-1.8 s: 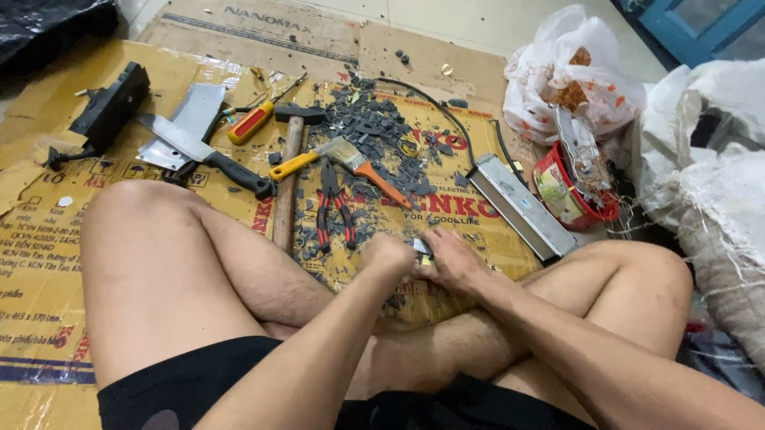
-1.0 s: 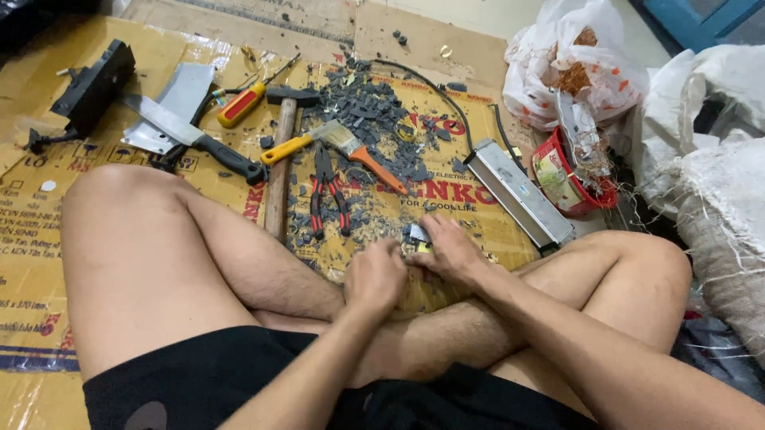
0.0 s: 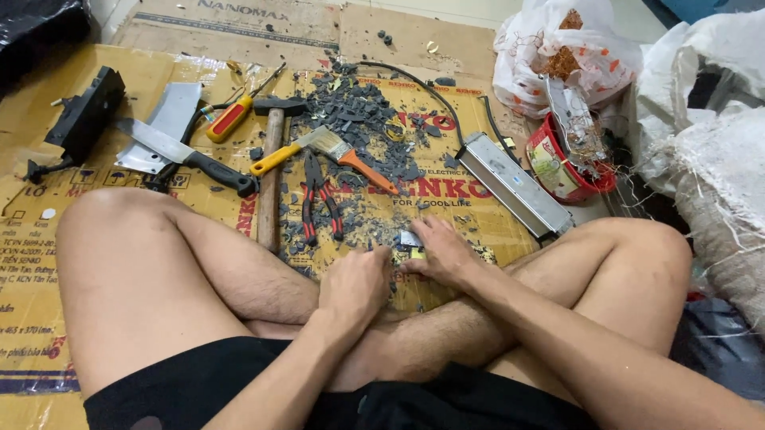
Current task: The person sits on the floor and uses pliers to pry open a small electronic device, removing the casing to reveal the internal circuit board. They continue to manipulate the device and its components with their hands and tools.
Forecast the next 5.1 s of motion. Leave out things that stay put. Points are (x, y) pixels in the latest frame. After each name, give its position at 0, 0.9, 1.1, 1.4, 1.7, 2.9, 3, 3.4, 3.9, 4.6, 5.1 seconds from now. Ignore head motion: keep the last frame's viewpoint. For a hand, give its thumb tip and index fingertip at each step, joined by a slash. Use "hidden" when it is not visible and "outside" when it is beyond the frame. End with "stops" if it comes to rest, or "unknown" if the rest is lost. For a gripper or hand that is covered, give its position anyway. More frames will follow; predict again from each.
red and black pliers: (318, 195) (318, 195) (318, 195) (318, 195) (318, 195) (318, 195) (318, 195) (318, 195) (318, 195) (313, 183) (351, 224)
circuit board with silver heat sink: (424, 246) (424, 246) (424, 247) (424, 247) (425, 246) (422, 240) (423, 241) (427, 241) (439, 240) (438, 244) (429, 228)
small screwdriver with amber handle: (390, 251) (390, 251) (391, 251) (391, 252) hidden hidden hidden hidden (362, 226) (343, 250) (343, 250)
left hand: (380, 262)/(385, 267) (383, 259)/(391, 258) (382, 255)/(389, 261) (380, 261)/(389, 263) (383, 252)/(388, 259) (385, 227)/(381, 236) (375, 235)/(383, 236) (389, 252)/(392, 260) (372, 224)/(359, 243) (315, 200)/(293, 196) (319, 238)/(326, 227)
right hand: (403, 267)/(411, 234) (401, 264)/(409, 233) (402, 266)/(410, 234) (401, 264)/(411, 233) (404, 264)/(412, 234) (402, 257)/(413, 232) (403, 261)/(415, 233) (405, 257)/(413, 230) (407, 265)/(405, 230) (394, 263)/(384, 238) (411, 225)/(417, 211)

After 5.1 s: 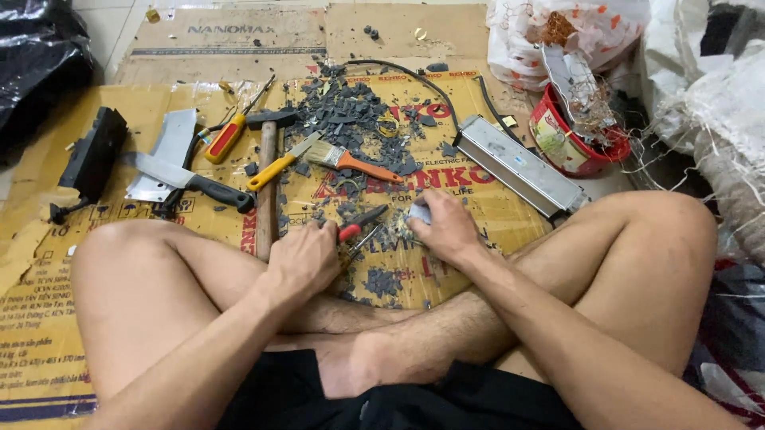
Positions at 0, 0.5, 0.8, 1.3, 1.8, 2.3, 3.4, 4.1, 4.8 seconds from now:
red and black pliers: (347, 232) (369, 231) (376, 232) (384, 230) (389, 246) (387, 230) (323, 216) (348, 235) (345, 228)
circuit board with silver heat sink: (433, 225) (441, 221) (439, 225) (441, 228) (451, 228) (443, 221) (450, 236) stops
left hand: (320, 248)/(327, 236) (332, 257)/(345, 231) (349, 252)/(351, 238) (374, 274)/(365, 268) (386, 257)/(392, 264) (392, 242)/(393, 249) (316, 242)/(314, 236) (333, 253)/(326, 247) (326, 256)/(319, 233)
right hand: (413, 224)/(418, 208) (414, 220)/(421, 203) (413, 221)/(423, 205) (413, 222)/(421, 207) (412, 215)/(418, 203) (419, 210)/(432, 198) (368, 228)/(373, 222) (450, 184)/(453, 185) (482, 166)/(476, 166)

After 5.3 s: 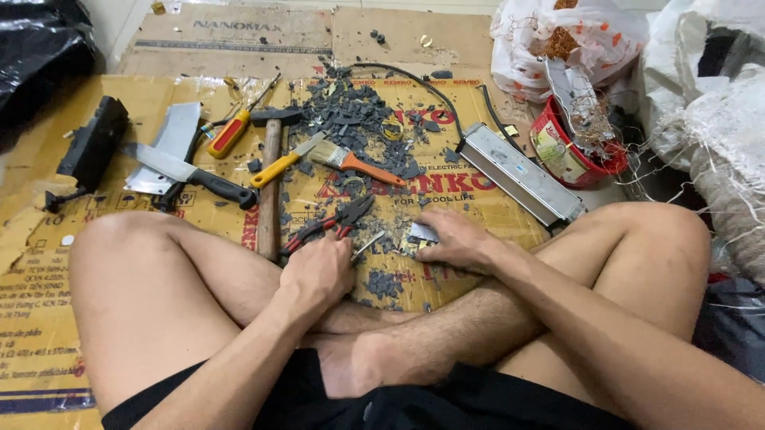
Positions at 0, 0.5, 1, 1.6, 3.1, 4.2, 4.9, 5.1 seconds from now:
red and black pliers: (330, 223) (330, 223) (330, 223) (330, 223) (330, 223) (340, 216) (350, 246) (349, 244)
circuit board with silver heat sink: (440, 245) (434, 247) (438, 246) (435, 241) (439, 244) (435, 245) (425, 248) (424, 245)
small screwdriver with amber handle: (359, 251) (380, 260) hidden hidden (394, 253) (339, 274) stops
left hand: (343, 269)/(339, 260) (371, 264)/(375, 268) (410, 273)/(411, 275) (429, 262)/(416, 264) (381, 264)/(385, 264) (332, 224)/(317, 214) (332, 240)/(333, 232) (333, 242)/(335, 233)
right hand: (418, 257)/(418, 223) (416, 261)/(402, 227) (421, 257)/(409, 230) (423, 248)/(416, 234) (411, 252)/(407, 225) (401, 255)/(417, 226) (400, 261)/(401, 232) (402, 261)/(400, 239)

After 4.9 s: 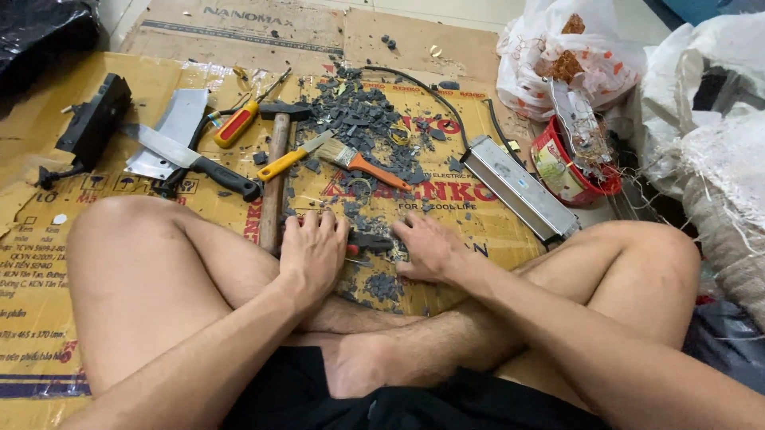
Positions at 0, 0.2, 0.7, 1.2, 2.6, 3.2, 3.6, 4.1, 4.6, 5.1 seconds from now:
red and black pliers: (349, 244) (348, 242) (350, 232) (357, 231) (358, 227) (349, 224) (362, 227) (354, 233) (360, 249) (360, 270)
circuit board with silver heat sink: (424, 251) (424, 247) (435, 248) (443, 251) stops
left hand: (332, 237)/(333, 229) (332, 238)/(334, 230) (336, 231)/(343, 215) (345, 230)/(349, 217) (346, 224)/(347, 218) (335, 221)/(342, 210) (345, 223)/(353, 215) (348, 229)/(346, 224) (359, 247)/(349, 256) (379, 275)/(382, 279)
right hand: (397, 262)/(399, 234) (398, 263)/(397, 240) (411, 271)/(416, 234) (414, 276)/(414, 235) (410, 269)/(415, 233) stops

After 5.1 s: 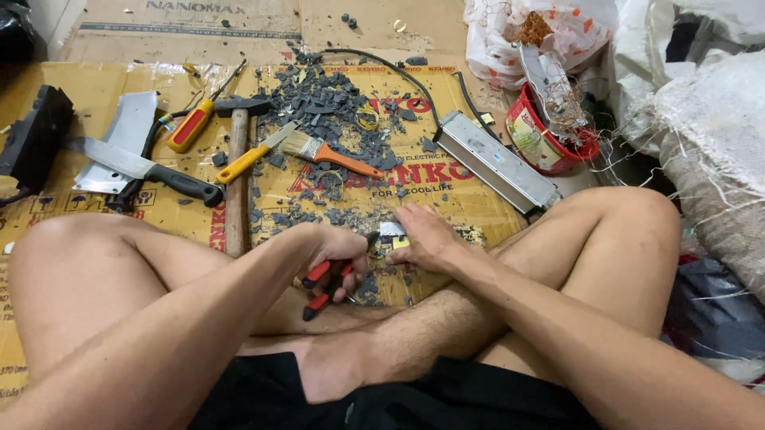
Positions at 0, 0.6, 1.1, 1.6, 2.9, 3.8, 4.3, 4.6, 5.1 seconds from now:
red and black pliers: (335, 270) (343, 259) (346, 210) (315, 202) (296, 202) stops
small screwdriver with amber handle: (333, 285) (333, 285) (333, 285) (333, 285) (367, 246) (394, 246) (395, 251) (384, 256) hidden
left hand: (357, 272)/(359, 277) (371, 253)/(365, 261) (340, 232)/(339, 225) (323, 221)/(318, 225) (368, 261)/(366, 254) (384, 266)/(385, 241) (397, 259)/(396, 251) (376, 254)/(391, 252) (387, 241)/(396, 237)
right hand: (389, 258)/(395, 224) (415, 175)/(402, 192) (495, 162)/(495, 162) (560, 135)/(570, 140) (408, 245)/(411, 231) (398, 252)/(409, 231) (398, 252)/(410, 228) (395, 248)/(408, 226) (394, 245)/(410, 227)

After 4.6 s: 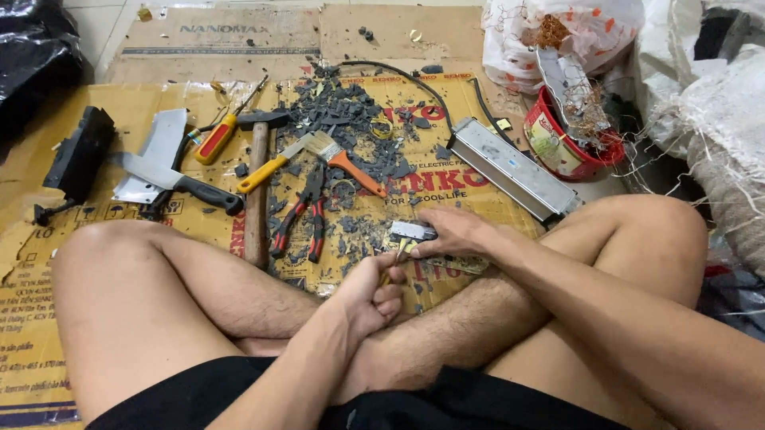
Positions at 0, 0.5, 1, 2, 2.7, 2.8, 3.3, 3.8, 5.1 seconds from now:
left hand: (390, 259)/(405, 258) (401, 247)/(410, 243) (403, 223)/(404, 231) (439, 226)/(431, 218) (385, 252)/(393, 252) (384, 248)/(391, 254) (415, 239)/(399, 247) (408, 239)/(402, 240) (399, 239)/(394, 249)
right hand: (410, 254)/(423, 232) (410, 251)/(426, 232) (412, 254)/(436, 241) (406, 257)/(413, 231) (400, 253)/(420, 231) (400, 252)/(420, 230) (407, 254)/(425, 233) (430, 245)/(421, 243) (411, 239)/(422, 232)

